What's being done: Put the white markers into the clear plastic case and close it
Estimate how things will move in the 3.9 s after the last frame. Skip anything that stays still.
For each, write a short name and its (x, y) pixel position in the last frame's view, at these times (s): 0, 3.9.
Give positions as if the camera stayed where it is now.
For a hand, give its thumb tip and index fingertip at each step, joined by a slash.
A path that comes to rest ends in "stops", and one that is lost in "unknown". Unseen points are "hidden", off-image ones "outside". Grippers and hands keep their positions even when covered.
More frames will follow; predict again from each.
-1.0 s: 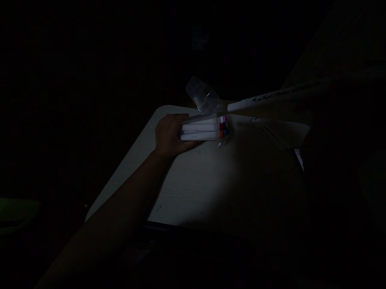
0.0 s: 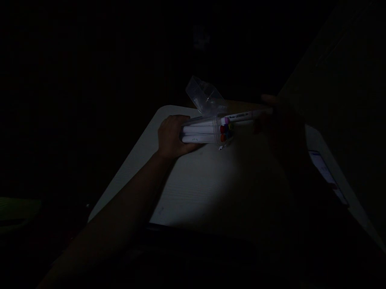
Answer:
right hand: (259, 114)/(258, 99) (250, 120)/(252, 106)

